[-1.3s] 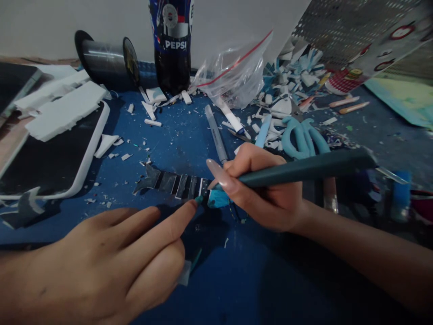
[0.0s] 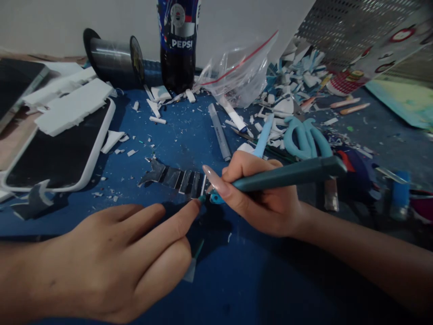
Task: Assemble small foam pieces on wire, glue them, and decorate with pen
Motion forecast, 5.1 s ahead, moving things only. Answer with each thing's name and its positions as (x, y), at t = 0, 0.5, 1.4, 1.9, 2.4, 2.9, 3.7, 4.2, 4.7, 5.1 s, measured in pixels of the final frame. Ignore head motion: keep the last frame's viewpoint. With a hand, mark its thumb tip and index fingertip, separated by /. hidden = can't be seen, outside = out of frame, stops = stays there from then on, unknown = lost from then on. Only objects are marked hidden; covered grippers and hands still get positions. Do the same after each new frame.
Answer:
teal pen: (279, 177) (282, 181) (274, 180) (257, 189) (266, 194) hidden (257, 155) (242, 158) (249, 155) (252, 156)
translucent pen cap: (189, 270) (189, 271) (185, 279) (147, 170) (159, 183) (181, 266) (190, 265) (190, 263) stops
left hand: (174, 259)/(175, 246) (172, 259)/(172, 247) (168, 272)/(170, 255) (172, 210)/(165, 185) (173, 212)/(166, 196) (176, 257)/(162, 249) (172, 246)/(169, 243) (171, 249)/(169, 243) stops
right hand: (211, 182)/(239, 199) (211, 185)/(241, 202) (208, 185)/(228, 197) (206, 213)/(217, 167) (229, 200)/(218, 176) (255, 106)/(229, 123) (203, 172)/(200, 170) (198, 173)/(197, 170) (202, 173)/(201, 170) (203, 172)/(201, 171)

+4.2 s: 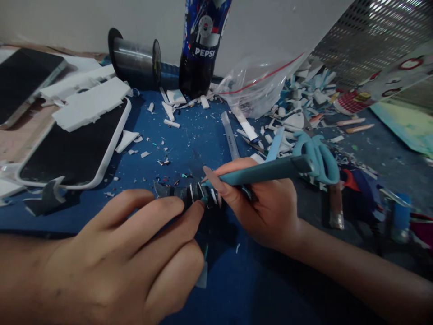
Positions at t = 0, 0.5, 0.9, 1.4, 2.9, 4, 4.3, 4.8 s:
teal pen: (260, 172) (269, 171) (272, 173) (264, 174) (281, 175) (282, 179) (278, 180) (264, 179)
translucent pen cap: (202, 274) (202, 274) (201, 272) (202, 273) (185, 179) (172, 174) (176, 177) (176, 177)
left hand: (184, 259)/(180, 251) (183, 262)/(183, 250) (183, 260)/(182, 250) (181, 254)/(181, 250) (194, 215)/(196, 183) (185, 214)/(184, 183) (185, 212)/(188, 182) (182, 210)/(187, 184)
right hand: (213, 183)/(212, 179) (218, 183)/(217, 180) (220, 183)/(218, 182) (218, 186)/(218, 186) (225, 185)/(227, 186) (227, 190)/(226, 188) (223, 190)/(222, 189) (213, 191)/(216, 193)

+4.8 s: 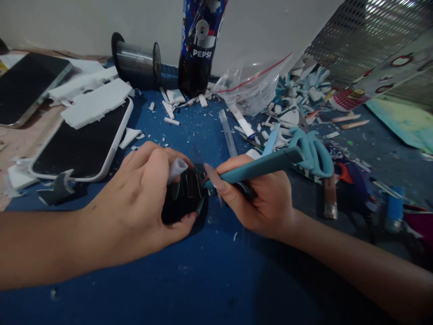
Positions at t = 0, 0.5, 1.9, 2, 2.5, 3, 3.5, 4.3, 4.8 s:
teal pen: (257, 168) (259, 170) (300, 167) (292, 154) (244, 158) (236, 156) (236, 156) (235, 159) (242, 167)
segmented foam fish keychain: (191, 184) (191, 185) (189, 185) (188, 185) (181, 183) stops
translucent pen cap: (177, 169) (177, 170) (159, 167) (159, 167) (164, 165) stops
left hand: (183, 200)/(187, 175) (186, 201)/(187, 175) (172, 198)/(166, 172) (172, 198)/(168, 172) (171, 196)/(171, 172) (170, 198)/(168, 175) (171, 200)/(170, 174) stops
right hand: (211, 181)/(214, 183) (214, 180)/(217, 185) (235, 170)/(231, 170) (231, 158)/(225, 163) (199, 170)/(198, 171) (195, 169)/(194, 170) (196, 169)/(200, 177) (197, 171)/(203, 183) (195, 177)/(200, 186)

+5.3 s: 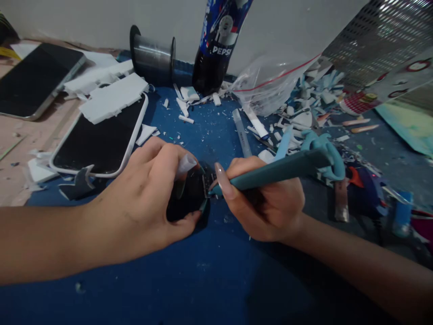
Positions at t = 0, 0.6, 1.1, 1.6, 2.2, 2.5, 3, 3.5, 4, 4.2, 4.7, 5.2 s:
teal pen: (272, 172) (321, 164) (250, 166) (254, 166) (252, 168) (244, 172) (245, 163) (244, 174) (248, 170) (257, 175) (246, 177) (321, 157)
segmented foam fish keychain: (200, 184) (199, 184) (188, 185) (188, 185) (187, 184) (187, 185) (188, 184) (187, 184) (188, 183) (188, 183) (187, 183) (198, 186)
translucent pen cap: (186, 164) (160, 163) (165, 163) (165, 164) (166, 163) (166, 164) (166, 164) (166, 164) (166, 164) (166, 164) (167, 165) (170, 166)
left hand: (190, 200)/(190, 172) (176, 199)/(176, 165) (174, 196)/(172, 175) (174, 200)/(174, 170) (173, 198)/(172, 174) (174, 198)/(172, 176) (173, 201)/(173, 172) (172, 194)/(174, 171) (175, 197)/(174, 174) (175, 199)/(174, 175) (175, 199)/(175, 175) (179, 199)/(176, 176)
right hand: (219, 183)/(225, 196) (241, 168)/(238, 177) (202, 175)/(203, 175) (204, 175)/(204, 176) (204, 178)/(205, 179) (199, 181)/(200, 186) (204, 177)/(211, 187) (200, 185)/(201, 188) (207, 181)/(214, 194) (207, 183)/(212, 194) (201, 187)/(203, 196) (241, 160)/(234, 168)

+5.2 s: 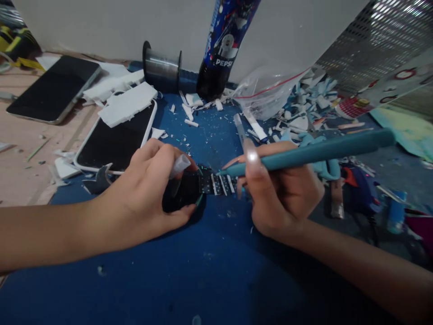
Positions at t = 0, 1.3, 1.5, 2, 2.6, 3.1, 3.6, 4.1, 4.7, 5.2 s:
teal pen: (308, 154) (262, 166) (261, 166) (254, 166) (253, 168) (256, 172) (256, 174) (257, 178) (257, 178) (253, 174)
left hand: (188, 195)/(186, 173) (183, 197)/(184, 177) (184, 195)/(186, 175) (184, 198)/(183, 178) (184, 198)/(184, 175) (186, 198)/(186, 177) (183, 196)/(186, 177) (185, 197)/(187, 178) (183, 197)/(182, 181) (183, 197)/(178, 184)
right hand: (244, 158)/(238, 165) (218, 172)/(217, 176) (217, 174)/(216, 176) (213, 175)/(214, 178) (213, 177)/(213, 181) (213, 178)/(216, 185) (214, 182)/(216, 192) (214, 185)/(218, 198) (212, 185)/(215, 195) (213, 181)/(213, 186)

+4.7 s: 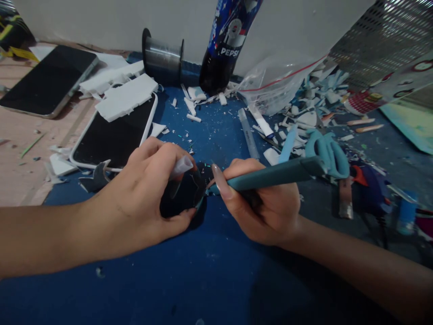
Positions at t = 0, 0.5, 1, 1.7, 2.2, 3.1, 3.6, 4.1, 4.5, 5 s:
teal pen: (267, 177) (262, 173) (261, 168) (265, 169) (258, 175) (259, 177) (263, 172) (260, 169) (264, 167) (289, 172)
right hand: (216, 184)/(220, 194) (217, 180)/(218, 185) (215, 177)/(215, 177) (215, 178)/(214, 180) (215, 183)/(215, 189) (213, 185)/(214, 192) (214, 181)/(210, 183) (213, 177)/(210, 179) (215, 174)/(215, 177) (226, 173)/(225, 178)

